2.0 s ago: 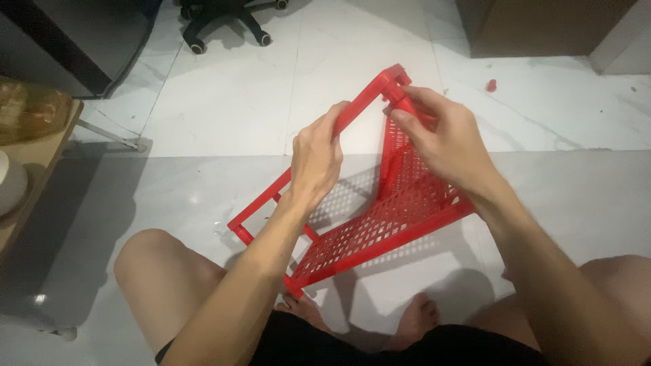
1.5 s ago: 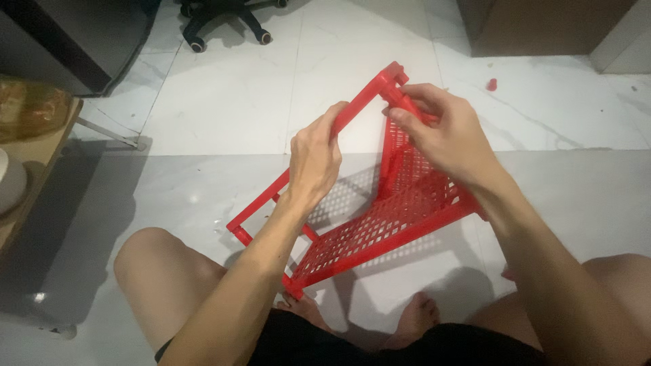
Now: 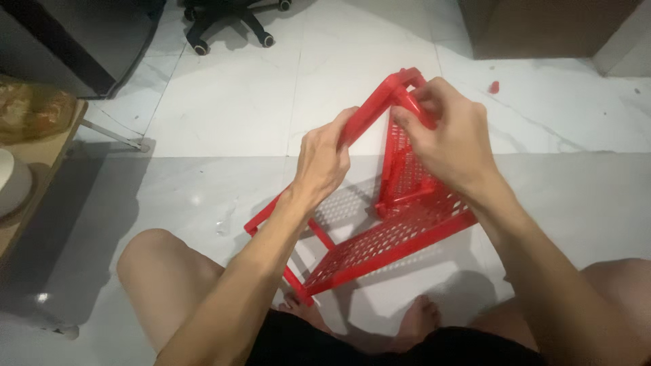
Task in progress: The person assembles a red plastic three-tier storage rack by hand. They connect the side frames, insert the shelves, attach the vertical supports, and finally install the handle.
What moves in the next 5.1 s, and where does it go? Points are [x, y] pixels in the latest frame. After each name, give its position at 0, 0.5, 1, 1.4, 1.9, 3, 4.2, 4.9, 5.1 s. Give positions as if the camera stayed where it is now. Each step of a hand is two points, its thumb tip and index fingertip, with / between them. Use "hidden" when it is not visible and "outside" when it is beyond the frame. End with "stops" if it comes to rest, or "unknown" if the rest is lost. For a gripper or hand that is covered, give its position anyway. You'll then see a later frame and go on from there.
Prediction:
red plastic rack assembly: [361, 203] [392, 133] [401, 124] [389, 138] [372, 176] [369, 181] [363, 164] [314, 156] [315, 156]
left hand: [340, 140]/[356, 108] [350, 115]/[351, 79] [353, 100]/[331, 44] [325, 103]/[321, 52] [326, 124]/[348, 82] [328, 128]/[352, 99] [294, 136]/[302, 99] [258, 142]/[249, 137] [260, 141]/[248, 135]
right hand: [397, 112]/[412, 99] [379, 109]/[392, 92] [347, 170]/[350, 146] [375, 116]/[378, 102] [385, 100]/[381, 123] [374, 123]/[382, 129] [420, 95]/[411, 109] [414, 198]/[408, 194] [407, 203]/[402, 197]

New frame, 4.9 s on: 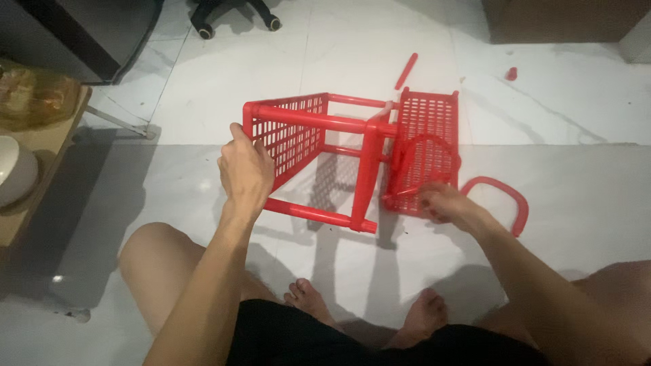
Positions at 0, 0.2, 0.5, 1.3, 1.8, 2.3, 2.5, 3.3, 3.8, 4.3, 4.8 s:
red plastic rack assembly: [317, 158] [319, 158] [315, 156] [320, 156] [321, 157] [321, 152] [325, 147] [332, 137] [324, 128] [321, 127] [319, 114]
red perforated shelf tray: [424, 150] [424, 150] [424, 150] [425, 154] [426, 155] [424, 156] [422, 150] [409, 163] [399, 151] [411, 144] [405, 128]
left hand: [257, 143]/[248, 138] [260, 142]/[247, 136] [256, 141]/[244, 134] [262, 140]/[243, 133] [258, 145]/[243, 137] [251, 138]/[242, 127] [254, 132]/[247, 114] [329, 137]/[308, 88] [393, 209]/[365, 157] [402, 210]/[364, 159] [403, 185]/[366, 150]
right hand: [425, 198]/[418, 193] [417, 202]/[411, 196] [404, 212]/[406, 204] [397, 231]/[399, 214] [399, 238]/[399, 216] [400, 219]/[396, 211] [403, 199]/[403, 190] [433, 102]/[431, 103] [441, 91]/[437, 90] [463, 71]/[452, 73] [411, 125]/[411, 122]

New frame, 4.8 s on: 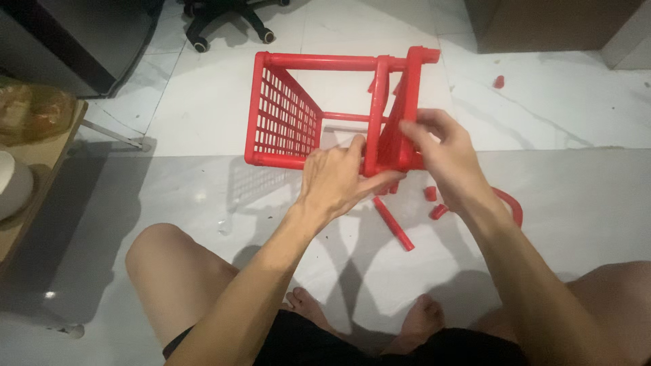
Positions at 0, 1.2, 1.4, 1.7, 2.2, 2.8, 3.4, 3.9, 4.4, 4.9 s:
red plastic rack assembly: [320, 114] [294, 119] [295, 118] [297, 117] [296, 115] [299, 113] [298, 114] [299, 113] [294, 116] [293, 117]
red perforated shelf tray: [405, 117] [441, 128] [460, 127] [477, 113] [421, 154] [416, 161] stops
red support tube: [394, 224] [394, 224] [394, 224] [394, 224] [394, 224] [394, 224] [402, 233] [403, 165] [412, 126] [427, 119]
left hand: [401, 180]/[365, 149] [360, 123]/[342, 94] [362, 122]/[355, 99] [362, 121]/[358, 100] [365, 119]/[362, 100] [367, 119]/[364, 99] [372, 127]/[363, 107] [373, 127]/[363, 111] [370, 131]/[362, 112] [369, 135]/[362, 111]
right hand: [407, 124]/[407, 122] [489, 93]/[478, 92] [523, 90]/[506, 86] [547, 104]/[536, 94] [453, 189]/[449, 190] [413, 236]/[409, 235] [402, 263]/[393, 254] [396, 162]/[405, 146] [389, 136]/[387, 113] [386, 136]/[383, 110]

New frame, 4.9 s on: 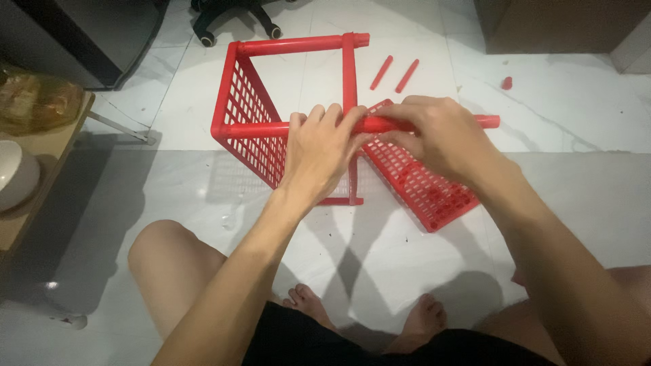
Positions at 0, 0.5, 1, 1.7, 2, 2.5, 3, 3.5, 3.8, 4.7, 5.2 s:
red plastic rack assembly: [293, 119] [292, 119] [293, 118] [296, 118] [299, 114] [300, 115] [298, 118] [299, 123] [298, 123] [298, 126] [300, 108]
red perforated shelf tray: [417, 166] [417, 166] [417, 166] [417, 166] [417, 166] [417, 166] [424, 166] [435, 161] [465, 166] [490, 169] [494, 172]
red support tube: [429, 123] [429, 123] [427, 129] [428, 121] [432, 118] [429, 122] [431, 130] [429, 146] [424, 155] [429, 161] [387, 191]
left hand: [370, 137]/[364, 113] [368, 137]/[364, 113] [372, 140]/[367, 115] [372, 135]/[362, 113] [375, 134]/[364, 110] [372, 138]/[359, 114] [374, 148]/[357, 127] [355, 130]/[355, 118] [348, 134]/[352, 117] [356, 116]/[338, 94] [326, 130]/[320, 109]
right hand: [388, 139]/[385, 112] [379, 138]/[380, 118] [374, 132]/[378, 123] [488, 184]/[482, 184] [493, 251]/[490, 254] [489, 251]/[489, 255] [448, 206]/[442, 211] [480, 188]/[473, 186] [511, 206]/[497, 200] [493, 214]/[485, 216] [488, 197]/[488, 200]

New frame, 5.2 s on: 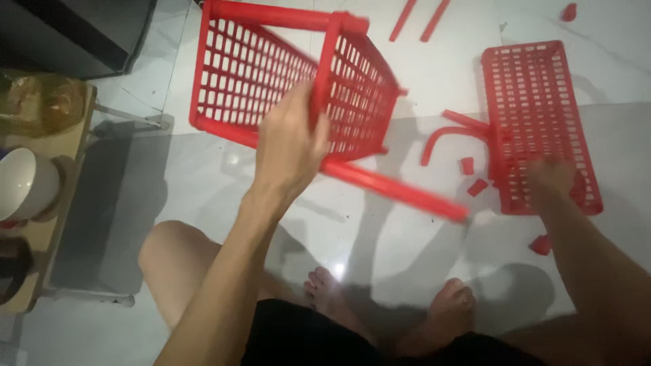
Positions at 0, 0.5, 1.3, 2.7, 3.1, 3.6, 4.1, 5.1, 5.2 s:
red plastic rack assembly: [290, 86] [316, 124] [320, 119] [310, 138] [314, 138] [315, 137] [318, 140] [320, 142] [324, 138]
red support tube: [397, 190] [351, 256] [374, 235] [379, 248] [374, 248] [366, 250] [383, 247] [397, 238] [410, 231]
red support tube: [472, 123] [459, 111] [417, 127] [248, 345] [289, 300] [273, 297] [312, 282] [359, 230] [358, 217]
left hand: [325, 111]/[315, 86] [305, 184]/[296, 156] [327, 168]/[324, 165] [324, 165]/[319, 165] [325, 170]/[321, 164] [322, 179]/[318, 167] [323, 160]/[302, 152] [332, 167]/[326, 164] [328, 164]/[323, 162]
right hand: [532, 162]/[532, 165] [483, 142]/[482, 128] [455, 154]/[466, 146] [407, 187]/[413, 175] [392, 191]/[397, 178] [390, 185]/[386, 208] [379, 206]/[376, 214] [495, 202]/[490, 207] [508, 208]/[506, 213]

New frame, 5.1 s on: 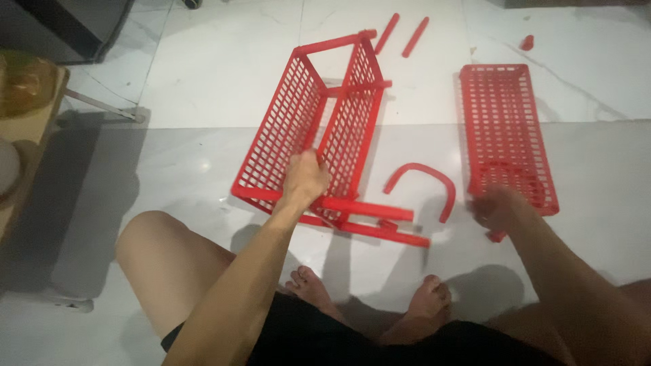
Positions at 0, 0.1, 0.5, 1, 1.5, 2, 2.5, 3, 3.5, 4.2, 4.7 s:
red plastic rack assembly: [313, 137] [317, 134] [325, 129] [330, 133] [326, 140] [327, 141] [316, 143] [304, 144] [298, 148] stops
red perforated shelf tray: [506, 137] [506, 137] [515, 138] [532, 113] [489, 68] [461, 63] [445, 89] [452, 102] [455, 116] [458, 120] [464, 100]
red support tube: [384, 234] [396, 227] [425, 203] [437, 179] [439, 193] [446, 189] [421, 208] stops
red support tube: [368, 209] [366, 199] [370, 178] [371, 167] [389, 170] [392, 167] [380, 145] [386, 117] [390, 110] [390, 104] [387, 117]
left hand: [324, 163]/[317, 160] [320, 159]/[315, 158] [325, 152]/[312, 141] [319, 156]/[307, 122] [385, 179]/[383, 165] [405, 176]/[412, 138] [414, 146]/[412, 122] [434, 110]/[427, 86] [444, 100]/[433, 81] [448, 95]/[441, 73] [467, 114]/[419, 111]
right hand: [469, 205]/[464, 210] [480, 211]/[478, 216] [482, 203]/[484, 209] [520, 152]/[528, 145] [504, 122]/[512, 104] [482, 127]/[490, 111] [477, 159]/[484, 140] [471, 177]/[479, 154] [479, 179]/[482, 156] [483, 179]/[486, 154] [472, 177]/[479, 158]

